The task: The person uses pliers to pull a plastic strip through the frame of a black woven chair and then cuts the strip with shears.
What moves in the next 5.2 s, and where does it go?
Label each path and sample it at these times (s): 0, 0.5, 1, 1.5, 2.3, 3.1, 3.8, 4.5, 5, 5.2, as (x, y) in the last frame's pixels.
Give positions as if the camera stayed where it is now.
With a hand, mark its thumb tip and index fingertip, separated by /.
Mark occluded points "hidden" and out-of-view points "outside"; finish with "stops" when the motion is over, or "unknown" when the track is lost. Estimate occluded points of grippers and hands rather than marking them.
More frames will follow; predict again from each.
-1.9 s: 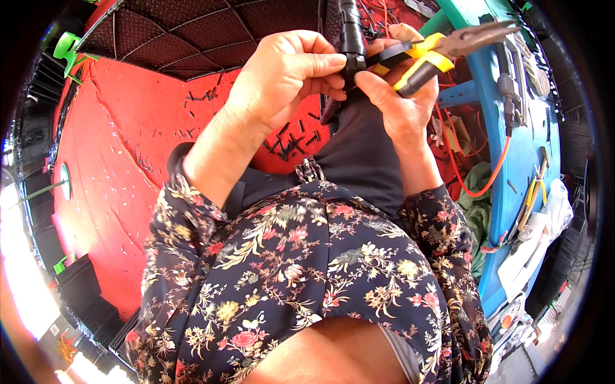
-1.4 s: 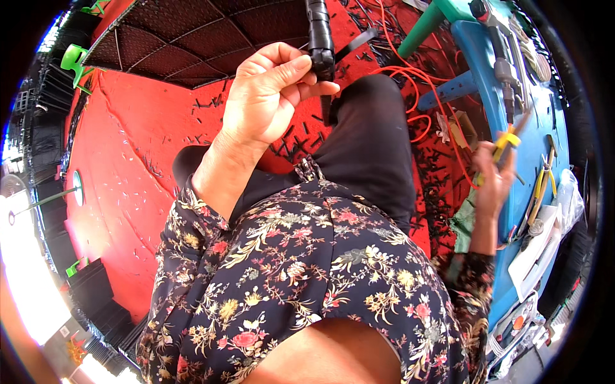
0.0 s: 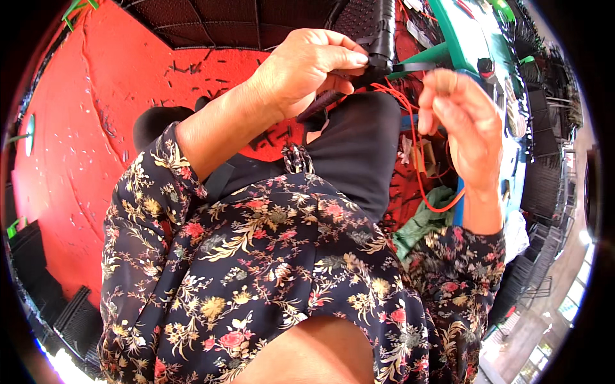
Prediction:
black woven chair frame: (322, 17) (363, 27) (349, 47) (351, 54) (357, 24) (411, 97) (388, 93) (377, 87) (375, 72) (367, 76)
black plastic strip: (411, 67) (415, 72) (428, 88) (443, 104) (417, 123) hidden hidden hidden hidden hidden
left hand: (359, 53)/(366, 57) (378, 74)/(380, 76) (422, 108)/(399, 84) (437, 126)/(408, 96) (403, 114)/(383, 96) (337, 174)/(339, 142) (322, 170)/(318, 145) (313, 162)/(292, 147) (313, 133)/(300, 137) (312, 142)/(296, 135)
right hand: (441, 97)/(424, 79) (404, 86)/(418, 53) (434, 92)/(429, 72) (448, 115)/(445, 96) (435, 139)/(430, 127) (374, 201)/(413, 135) (433, 51)/(427, 20) (447, 24)/(444, 12) (452, 5)/(458, 3) outside/(468, 1)

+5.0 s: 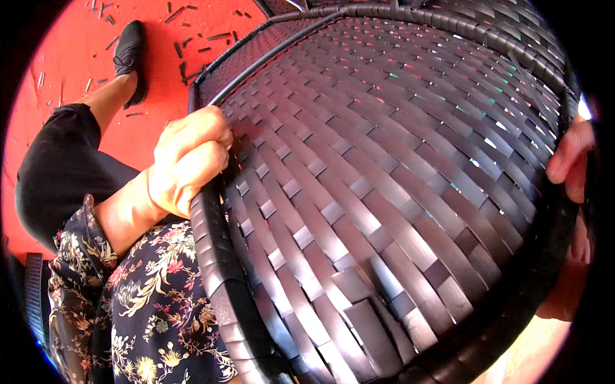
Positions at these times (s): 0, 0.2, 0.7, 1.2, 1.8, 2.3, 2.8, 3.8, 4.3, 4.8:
black woven chair frame: (384, 154) (363, 158) (359, 144) (339, 155) (161, 224) outside outside hidden hidden hidden
black plastic strip: hidden hidden hidden hidden hidden outside outside (91, 352) outside outside
left hand: (222, 186)/(206, 167) (213, 212)/(200, 164) (214, 199)/(208, 151) (196, 276)/(173, 229) outside outside outside/(147, 368) unknown
right hand: (558, 153)/(562, 151) (571, 165)/(572, 170) unknown

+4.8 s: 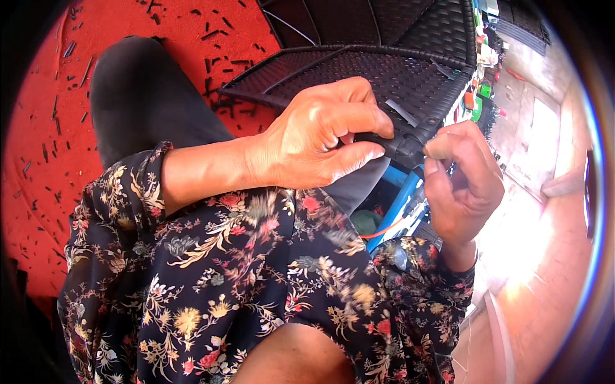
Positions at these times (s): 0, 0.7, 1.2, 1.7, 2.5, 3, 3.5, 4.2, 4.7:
black woven chair frame: (389, 67) (374, 66) (382, 70) (427, 51) (453, 75) (446, 65) (452, 77) (395, 34) (322, 5)
black plastic strip: (423, 158) (416, 167) (426, 175) (421, 168) (431, 148) (424, 135) (429, 176) hidden hidden
left hand: (374, 150)/(385, 135) (375, 165)/(386, 139) (390, 164)/(403, 147) (401, 147)/(388, 134) (425, 146)/(415, 132) (412, 127)/(400, 117) (400, 122)/(399, 114) (295, 26)/(304, 0) outside
right hand: (437, 159)/(435, 148) (427, 164)/(424, 155) (429, 175)/(437, 164) (424, 171)/(428, 160) (446, 159)/(443, 141) (423, 154)/(432, 131) (452, 165)/(464, 138) (414, 264)/(415, 262) (419, 261)/(420, 262)

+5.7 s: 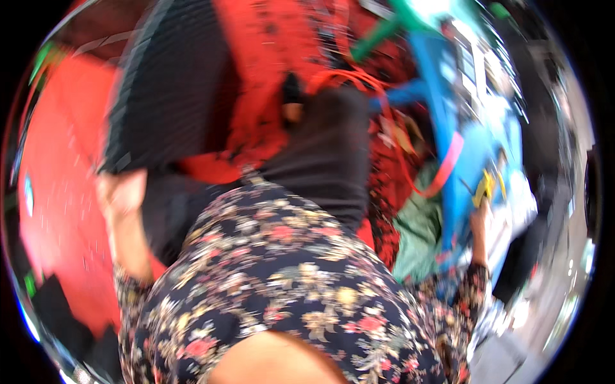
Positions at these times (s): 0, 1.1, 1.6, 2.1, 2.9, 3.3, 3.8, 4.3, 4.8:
black woven chair frame: (168, 86) (172, 87) (184, 77) (191, 81) (180, 82) (181, 81) (192, 78) (196, 77) (190, 77)
flat metal weaving tool with green cord: hidden (207, 122) (222, 87) (245, 93) (212, 98) (223, 87) (217, 104) (221, 107) (221, 137)
black plastic strip: hidden (234, 140) (253, 127) (261, 129) (244, 129) (246, 129) (263, 125) (268, 124) (260, 122)
left hand: (101, 177)/(114, 134) (234, 156)/(210, 136) (251, 139)/(225, 123) (260, 142)/(233, 125) (243, 144)/(219, 130) (247, 146)/(221, 130) (260, 141)/(234, 124) (263, 142)/(239, 123) (256, 142)/(233, 124)
right hand: (475, 209)/(480, 198) (244, 142)/(175, 117) (241, 62)/(190, 81) (278, 67)/(217, 93) (214, 59)/(181, 99) (219, 52)/(184, 69) (234, 89)/(192, 108) (249, 107)/(194, 110) (236, 159)/(212, 122)

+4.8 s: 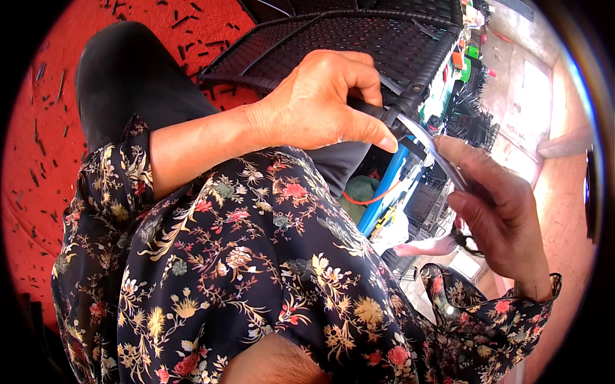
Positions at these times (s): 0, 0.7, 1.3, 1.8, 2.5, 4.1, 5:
black woven chair frame: (370, 35) (359, 19) outside outside outside outside outside
flat metal weaving tool with green cord: (450, 171) (467, 199) (517, 107) (525, 102) (471, 142) (425, 146) (193, 74)
left hand: (375, 144)/(366, 112) (402, 138)/(423, 107) (392, 54)/(395, 36) (382, 43)/(383, 24) (376, 24)/(382, 16) (388, 31)/(405, 10) (332, 24)/(332, 18)
right hand: (457, 195)/(440, 148) (459, 197)/(453, 107) (501, 55)/(466, 29) (404, 48)/(403, 29) (408, 41)/(418, 18) (438, 35)/(441, 17) (476, 48)/(483, 39)

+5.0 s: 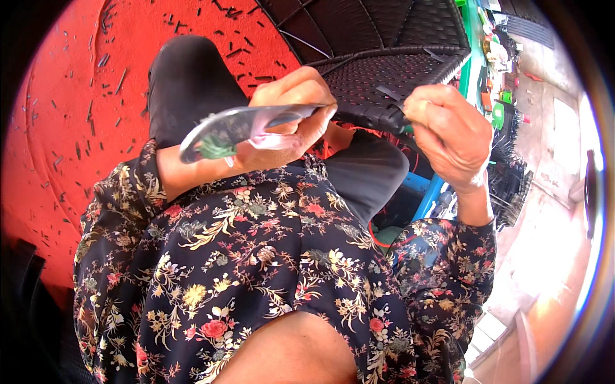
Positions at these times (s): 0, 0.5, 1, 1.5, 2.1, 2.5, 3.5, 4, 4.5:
black woven chair frame: (384, 62) (363, 70) (365, 72) (364, 65) (361, 67) (360, 69) (359, 71) (365, 68) (348, 46)
flat metal weaving tool with green cord: (255, 125) (235, 142) (225, 132) (218, 120) (212, 117) (202, 111) (198, 102) (212, 75) (432, 25)
left hand: (334, 104)/(334, 103) (313, 120)/(312, 116) (309, 120)/(311, 117) (304, 116)/(304, 113) (300, 117)/(301, 114) (300, 116)/(302, 114) (294, 117)/(296, 116) (313, 109)/(317, 114) (374, 119)/(366, 112)
right hand: (420, 113)/(420, 109) (415, 150)/(412, 143) (410, 170)/(408, 157) (410, 168)/(410, 155) (407, 168)/(408, 155) (403, 168)/(407, 155) (399, 182)/(400, 161) (398, 177)/(397, 145) (402, 159)/(440, 56)

